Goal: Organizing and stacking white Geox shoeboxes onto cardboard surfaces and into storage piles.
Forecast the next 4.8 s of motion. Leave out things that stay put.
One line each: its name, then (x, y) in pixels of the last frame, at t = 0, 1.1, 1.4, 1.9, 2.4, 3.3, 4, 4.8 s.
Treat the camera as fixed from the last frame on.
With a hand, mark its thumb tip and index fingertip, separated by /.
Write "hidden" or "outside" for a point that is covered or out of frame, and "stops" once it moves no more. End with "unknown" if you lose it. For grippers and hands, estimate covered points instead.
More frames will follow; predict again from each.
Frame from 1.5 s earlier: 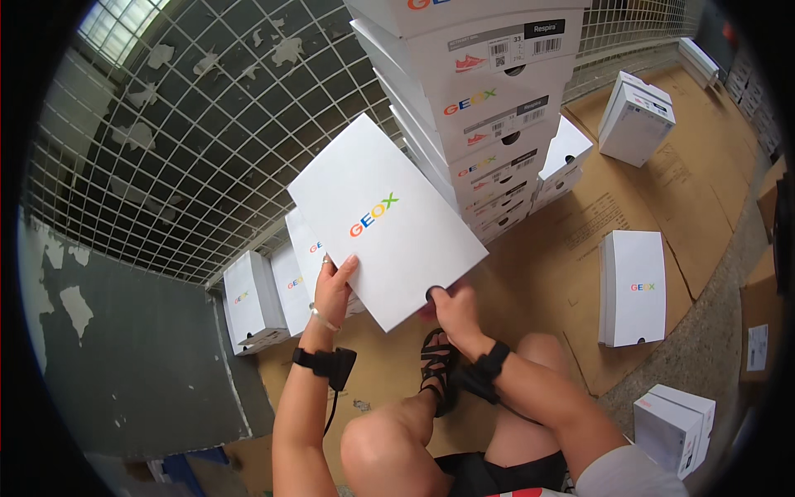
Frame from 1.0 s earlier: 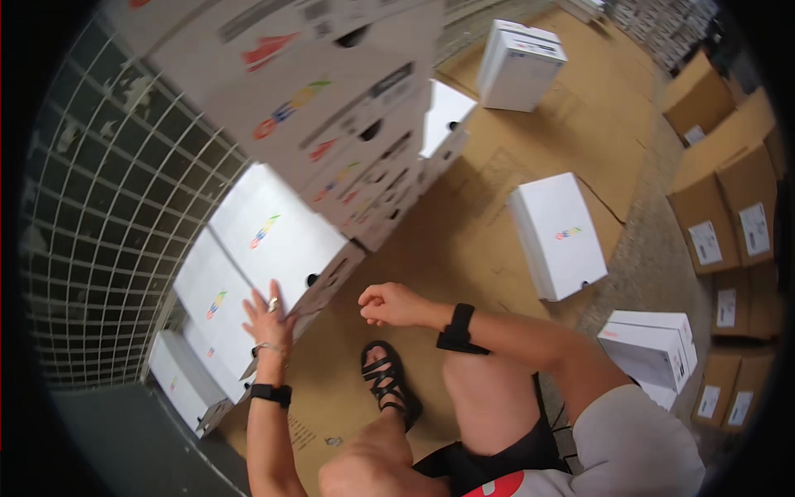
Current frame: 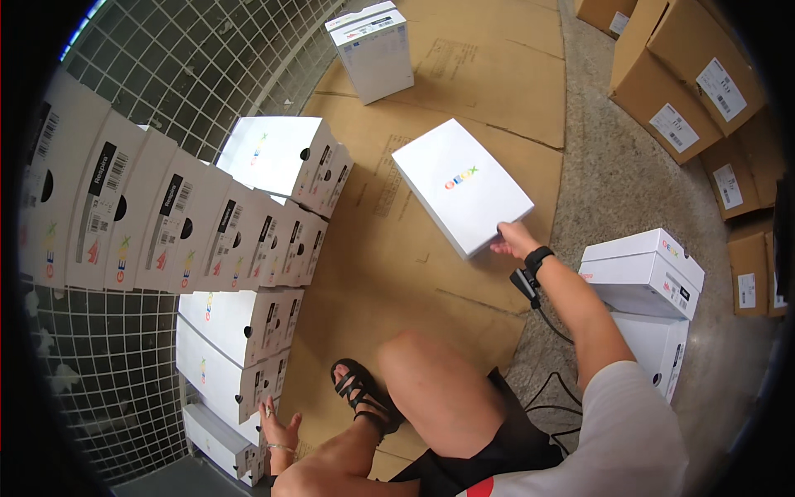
white Geox shoebox: (462, 186) (363, 272) (228, 411) (169, 401) (133, 439) hidden hidden hidden
white Geox shoebox: (642, 273) (642, 273) (642, 273) (642, 273) (642, 273) (642, 273) (642, 273) (644, 289)
left hand: (297, 419)/(267, 397) (292, 427)/(273, 404) (252, 484)/(233, 465) (165, 470)/(166, 430) outside/(145, 448) unknown
right hand: (497, 223)/(493, 230) (522, 290)/(510, 268) (363, 401)/(343, 393) (225, 428)/(236, 426) (165, 449)/(118, 377) unknown

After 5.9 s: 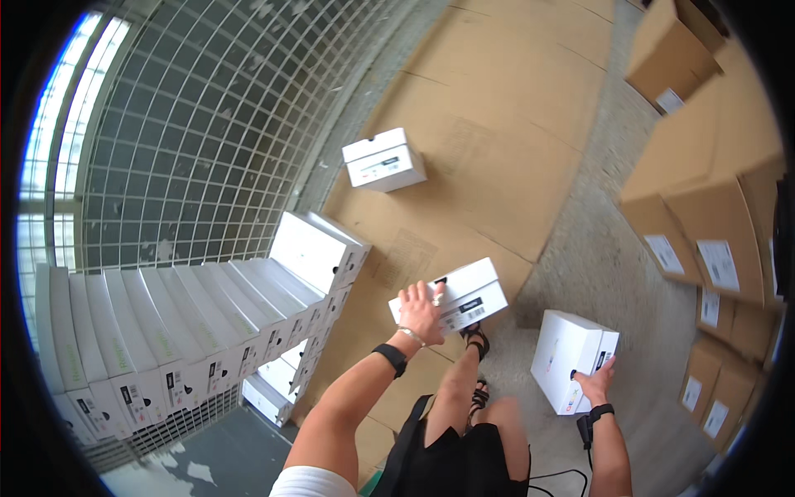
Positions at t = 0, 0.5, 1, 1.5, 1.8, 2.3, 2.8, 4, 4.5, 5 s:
white Geox shoebox: (453, 298) (440, 239) (445, 85) (435, 61) (446, 141) (467, 257) (463, 279) (443, 186) (454, 257) (455, 277)
white Geox shoebox: (573, 360) (549, 207) (562, 142) (546, 99) (520, 93) (500, 96) stops
white Geox shoebox: (384, 160) (384, 160) (384, 160) (384, 160) (384, 160) (384, 160) (380, 166) (350, 201) stops
left hand: (435, 331)/(437, 283) (422, 271)/(413, 215) (427, 93)/(410, 50) (430, 59)/(411, 29) (461, 145)/(419, 115) (482, 273)/(440, 254) (476, 297)/(438, 283) (408, 212)/(431, 199) (461, 275)/(459, 283) (462, 298)/(467, 294)
right hand: (578, 377)/(615, 357) (564, 217)/(596, 187) (577, 123)/(601, 128) (563, 82)/(573, 95) (519, 82)/(528, 58) (405, 144)/(390, 128) (389, 159)/(359, 142) (457, 180)/(437, 192) (419, 162)/(425, 155) (408, 180)/(401, 175)

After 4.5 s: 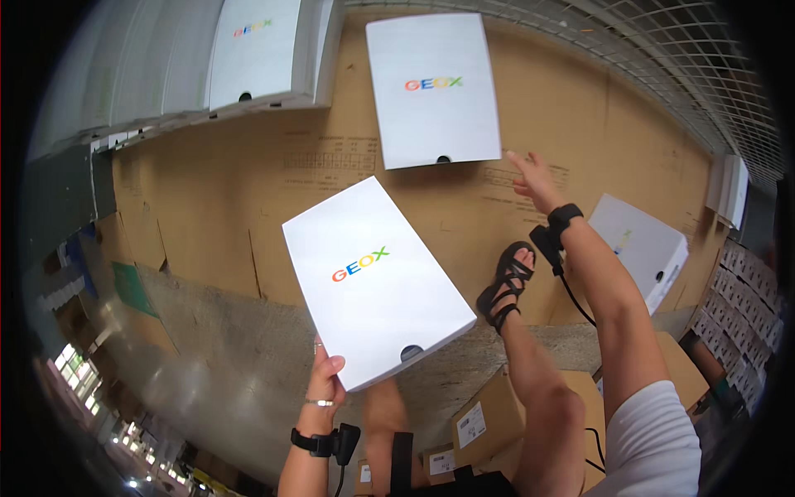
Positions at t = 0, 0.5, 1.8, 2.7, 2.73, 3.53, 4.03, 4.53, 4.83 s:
white Geox shoebox: (373, 281) (340, 299) (505, 336) (184, 440) (179, 436) (99, 317) (88, 266) (79, 141) (91, 120)
white Geox shoebox: (640, 248) (640, 248) (634, 261) (501, 339) (487, 340) (186, 283) (158, 272) (146, 291) (144, 295)
left hand: (341, 361)/(335, 324) (311, 374)/(326, 347) (400, 408)/(428, 369) (180, 476)/(192, 451) (177, 472)/(190, 448) (95, 363)/(111, 348) (77, 306)/(93, 295) (53, 180)/(67, 167) (86, 178)/(98, 178)
right hand: (511, 155)/(522, 155) (472, 146)/(475, 125) (641, 274)/(656, 275) (581, 349)/(569, 342) (568, 354)/(568, 337) (197, 323)/(201, 227) (163, 314)/(164, 233) (152, 347)/(163, 297) (154, 360)/(160, 325)

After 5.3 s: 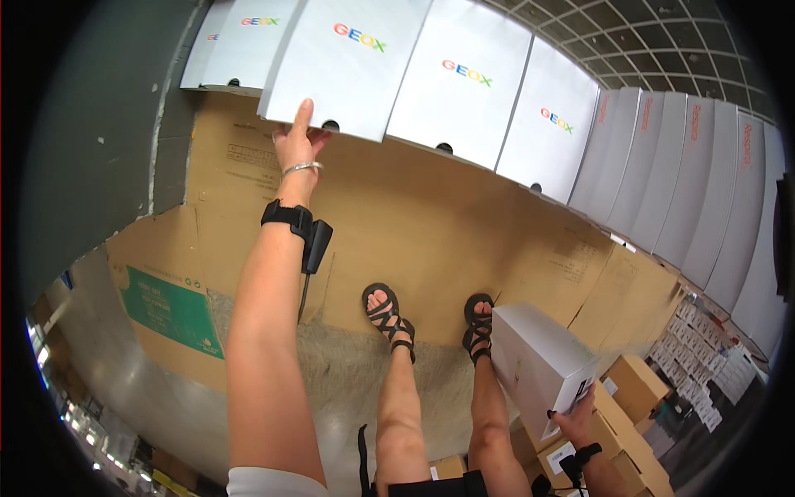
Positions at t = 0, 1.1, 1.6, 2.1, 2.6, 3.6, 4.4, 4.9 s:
white Geox shoebox: (345, 60) (370, 33) (370, 33) hidden hidden hidden hidden hidden
white Geox shoebox: (542, 369) (563, 374) (609, 381) (642, 382) (661, 338) (688, 302) (663, 306) (631, 309)
left hand: (313, 104)/(294, 116) (375, 354)/(362, 331) (535, 407)/(516, 376) (654, 404)/(637, 394) (683, 352)/(668, 350) (704, 318)/(704, 306) (666, 330)/(672, 313) (630, 341)/(633, 322)
right hand: (554, 416)/(593, 383) (572, 415)/(610, 388) (618, 417)/(598, 411) (646, 424)/(631, 413) (644, 400)/(641, 396) (689, 334)/(686, 334) (691, 287)/(689, 284) (689, 290)/(686, 287)

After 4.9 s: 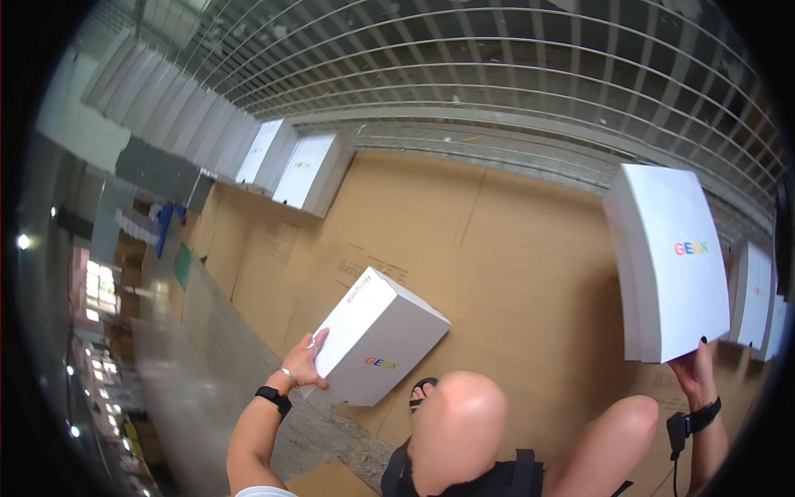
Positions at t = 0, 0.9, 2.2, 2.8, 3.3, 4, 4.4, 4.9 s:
white Geox shoebox: (376, 338) (330, 353) (327, 352) (370, 361) stops
white Geox shoebox: (671, 261) (383, 194) (408, 190) (388, 236) stops
white Geox shoebox: (749, 294) (749, 294) (749, 294) (749, 294) (749, 294) (754, 300) (754, 303) (733, 330)
left hand: (326, 386)/(323, 331) (335, 390)/(328, 380) (334, 394)/(328, 384) (328, 390)/(325, 386) (361, 368)/(352, 359) (555, 243)/(549, 210) (690, 305)/(688, 282) (702, 319)/(692, 319)
right hand: (694, 327)/(681, 323) (399, 230)/(399, 228) (420, 231)/(420, 229) (441, 279)/(447, 280) (711, 354)/(716, 352) (733, 342)/(740, 336) (732, 342)/(734, 339) (710, 367)/(714, 364)

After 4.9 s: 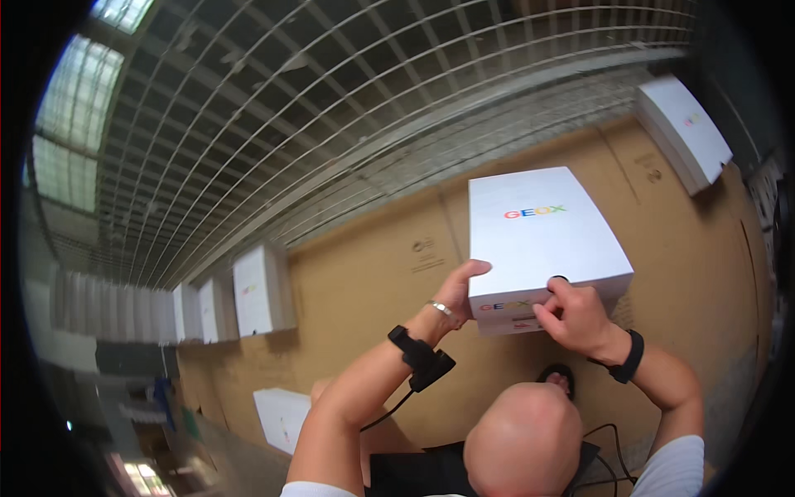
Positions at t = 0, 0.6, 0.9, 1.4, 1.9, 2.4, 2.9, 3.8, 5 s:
white Geox shoebox: (283, 417) (283, 417) (283, 417) (283, 417) (283, 417) (307, 427) (236, 410) (311, 277) (310, 276)
white Geox shoebox: (544, 246) (213, 285) (227, 290) (245, 293) stops
left hand: (487, 265)/(498, 264) (181, 331)/(199, 313) (207, 321)/(220, 317) (226, 324)/(241, 319) (224, 328)/(242, 321) (307, 450)/(305, 447) (251, 454)/(265, 438) (348, 410)/(348, 398) (302, 349)/(301, 336)
right hand: (541, 308)/(551, 298) (210, 277)/(229, 283) (233, 314)/(251, 299) (253, 316)/(272, 310) (250, 303)/(270, 302) (304, 416)/(320, 405) (246, 414)/(246, 391) (353, 297)/(361, 288) (674, 226)/(683, 220)

